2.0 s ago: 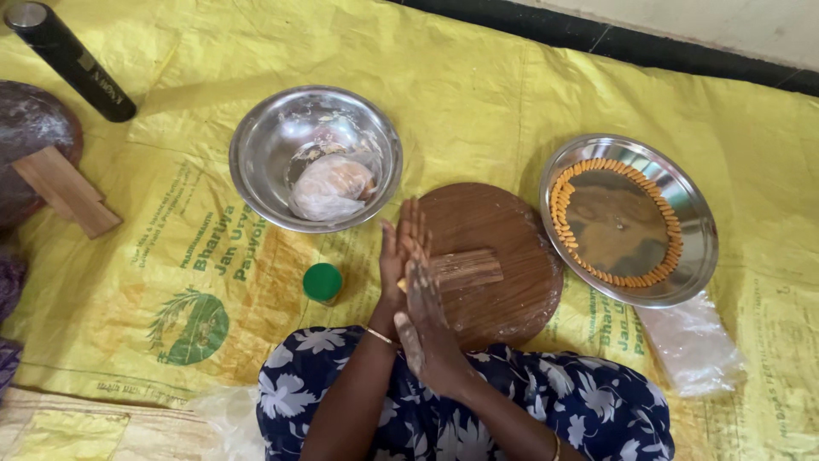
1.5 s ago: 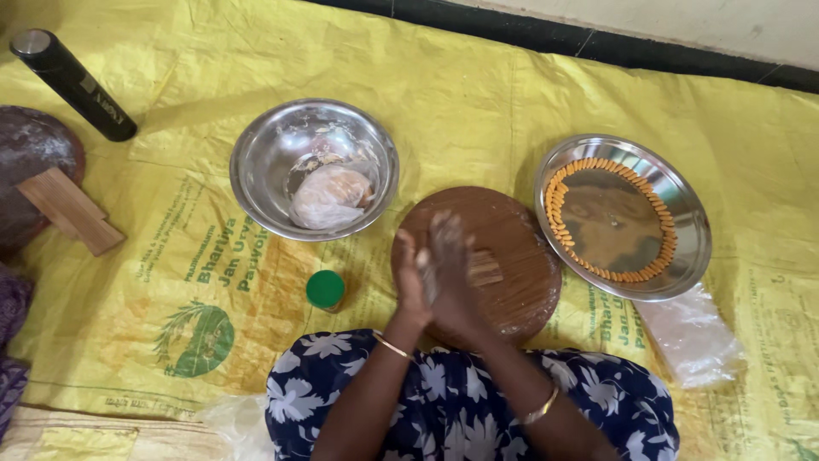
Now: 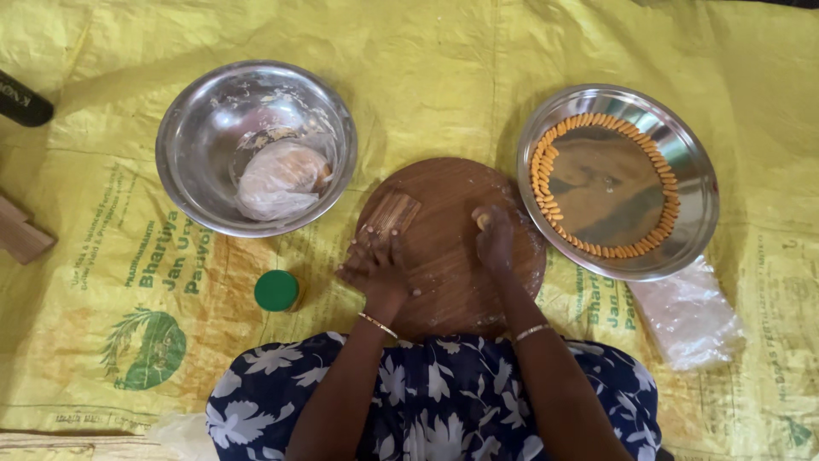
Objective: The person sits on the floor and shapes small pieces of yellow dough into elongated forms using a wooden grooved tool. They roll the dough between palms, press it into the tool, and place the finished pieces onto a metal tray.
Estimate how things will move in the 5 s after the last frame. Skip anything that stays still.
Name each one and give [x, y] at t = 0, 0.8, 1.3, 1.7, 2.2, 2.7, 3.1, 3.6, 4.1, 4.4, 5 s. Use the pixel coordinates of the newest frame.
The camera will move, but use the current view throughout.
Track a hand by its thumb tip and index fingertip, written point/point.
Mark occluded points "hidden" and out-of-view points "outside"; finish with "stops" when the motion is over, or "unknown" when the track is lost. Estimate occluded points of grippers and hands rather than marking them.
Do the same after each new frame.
yellow dough roll: [482, 220] [469, 224] [461, 226] hidden hidden hidden hidden hidden hidden [446, 234] [435, 272]
left hand: [421, 293]/[391, 230] [422, 291]/[394, 232] [428, 297]/[394, 232] [430, 296]/[394, 231] [430, 293]/[395, 229] [420, 269]/[396, 231] stops
right hand: [485, 225]/[478, 215] [471, 285]/[472, 258] [459, 189]/[470, 159] [453, 274]/[467, 242] [439, 226]/[452, 192] [433, 289]/[443, 256] [427, 254]/[439, 220] [421, 237]/[437, 207] [441, 258]/[448, 227] [443, 193]/[457, 164] [434, 277]/[444, 245]

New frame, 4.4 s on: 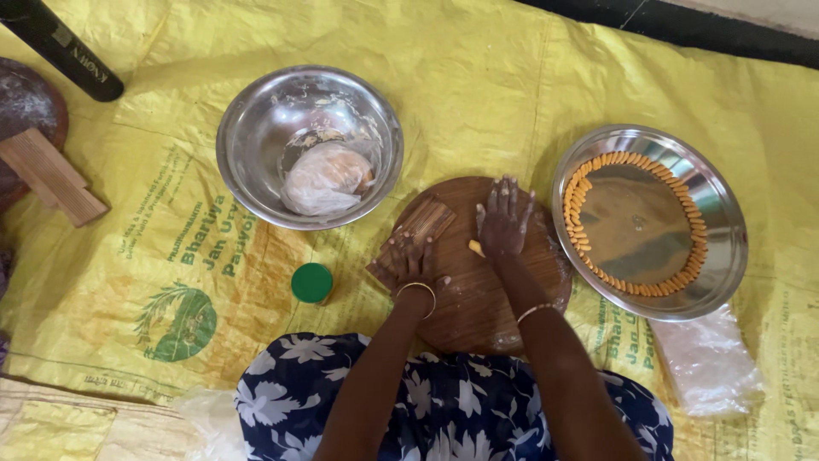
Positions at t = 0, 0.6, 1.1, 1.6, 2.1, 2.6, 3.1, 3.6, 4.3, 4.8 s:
yellow dough roll: [477, 248] [463, 284] [474, 240] [464, 297] [473, 238] [463, 293] [518, 239] [482, 269] [492, 274] [492, 271]
left hand: [449, 278]/[429, 238] [451, 276]/[430, 236] [448, 278]/[427, 237] [450, 276]/[428, 237] [448, 276]/[428, 236] [451, 279]/[430, 240] [452, 277]/[431, 236] [450, 275]/[430, 235] [484, 273]/[484, 252] [494, 274]/[492, 269]
right hand: [479, 208]/[497, 182] [462, 288]/[475, 259] [490, 201]/[508, 181] [465, 302]/[470, 270] [475, 191]/[494, 165] [464, 301]/[474, 269] [476, 199]/[493, 174] [454, 282]/[466, 252] [496, 281]/[500, 268] [500, 282]/[503, 269]

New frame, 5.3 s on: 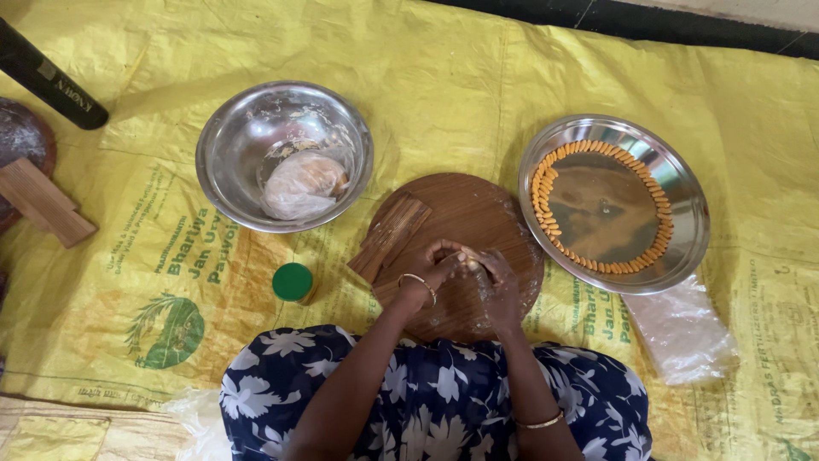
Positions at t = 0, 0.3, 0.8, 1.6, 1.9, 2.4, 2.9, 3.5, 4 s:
yellow dough roll: [462, 257] [461, 259] [453, 260] [433, 253] [460, 247] [447, 260] stops
left hand: [463, 259]/[461, 254] [463, 259]/[462, 257] [467, 262]/[464, 260] [475, 271]/[482, 251] [463, 253]/[464, 245] [518, 273]/[493, 237] [533, 265]/[515, 225] [522, 253]/[514, 220] [531, 263]/[518, 228]
right hand: [471, 267]/[469, 250] [471, 274]/[467, 251] [472, 271]/[472, 259] [480, 264]/[480, 259] [492, 257]/[481, 256] [522, 261]/[488, 237] [516, 261]/[481, 238] [523, 262]/[486, 240] [527, 258]/[477, 237]

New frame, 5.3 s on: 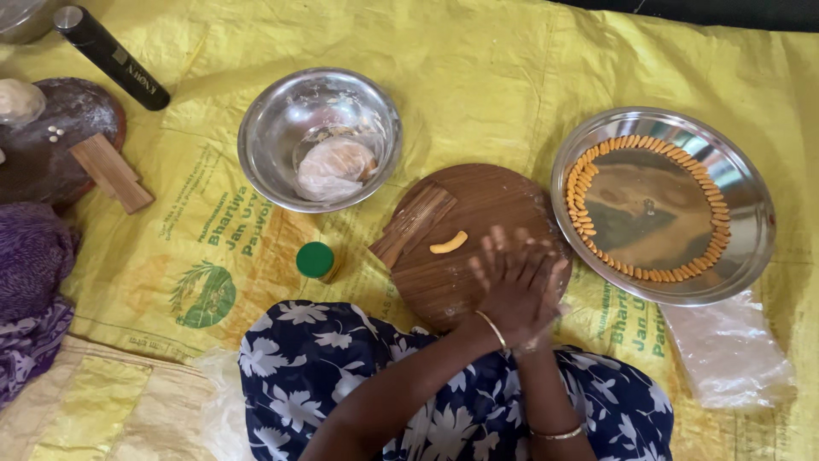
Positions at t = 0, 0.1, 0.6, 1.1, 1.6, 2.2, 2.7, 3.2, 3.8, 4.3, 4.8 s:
yellow dough roll: [449, 245] [449, 245] [449, 245] [458, 235] [482, 250] [481, 245] [485, 238] [475, 235] [467, 218] stops
left hand: [563, 299]/[551, 246] [566, 295]/[558, 244] [543, 277]/[539, 230] [460, 243]/[451, 220] [476, 251]/[479, 241] [490, 251]/[485, 247] [495, 242]/[495, 243] [487, 239]/[485, 238] [497, 236]/[502, 239] [549, 269]/[530, 240] [578, 299]/[566, 243]
right hand: [570, 266]/[514, 225] [549, 265]/[492, 228] [536, 261]/[485, 224] [515, 255]/[516, 241] [495, 254]/[499, 228] [491, 257]/[494, 242] [502, 250]/[500, 241] [497, 253]/[497, 252] [498, 259]/[504, 254] [555, 249]/[533, 218] [552, 247]/[503, 218]

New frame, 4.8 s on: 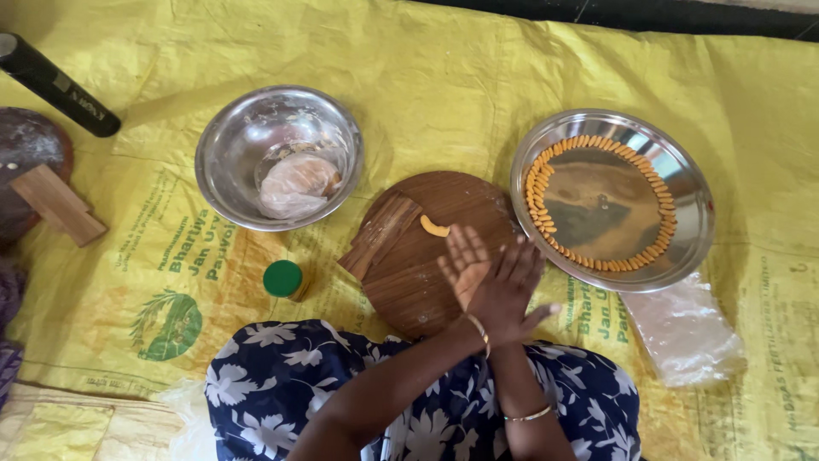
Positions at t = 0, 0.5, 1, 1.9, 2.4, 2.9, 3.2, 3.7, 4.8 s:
yellow dough roll: [434, 228] [434, 228] [434, 228] [434, 228] [434, 228] [434, 228] [434, 228] [445, 233] [421, 258]
small yellow dough piece: hidden hidden hidden hidden hidden hidden hidden [514, 255] [485, 245]
left hand: [548, 299]/[533, 245] [563, 313]/[554, 255] [550, 313]/[542, 262] [524, 299]/[520, 253] [507, 281]/[493, 238] [497, 268]/[491, 231] [519, 264]/[515, 224] [438, 245]/[444, 224] [480, 257]/[477, 250]
right hand: [519, 250]/[471, 225] [512, 244]/[471, 219] [526, 250]/[476, 222] [547, 252]/[494, 228] [526, 246]/[477, 230] [515, 248]/[472, 235] [494, 258]/[452, 240] [514, 257]/[513, 247] [509, 262]/[512, 253]

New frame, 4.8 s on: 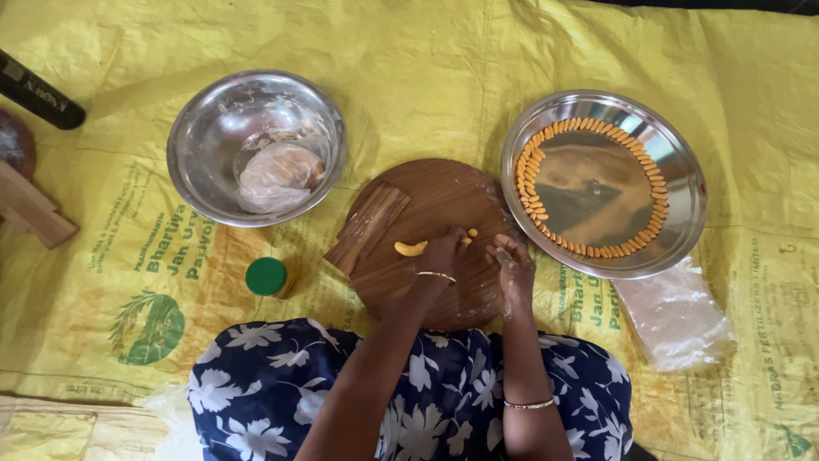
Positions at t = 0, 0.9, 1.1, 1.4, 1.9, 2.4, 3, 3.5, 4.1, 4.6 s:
yellow dough roll: [411, 248] [411, 248] [411, 248] [411, 248] [411, 248] [411, 248] [411, 248] [411, 248] [411, 248] [434, 252]
left hand: [467, 244]/[464, 237] [459, 244]/[460, 241] [458, 247]/[459, 245] [458, 246]/[453, 239] [435, 235]/[434, 228] [428, 258]/[427, 250] [452, 234]/[467, 226] [510, 253]/[498, 212] [457, 245]/[443, 217] [432, 259]/[433, 244]
right hand: [497, 249]/[500, 240] [464, 250]/[469, 237] [460, 253]/[464, 242] [458, 257]/[461, 243] [480, 245]/[482, 241] [480, 244]/[480, 238] [473, 249]/[468, 237] [535, 245]/[497, 220] [504, 243]/[490, 238] [486, 251]/[485, 237]

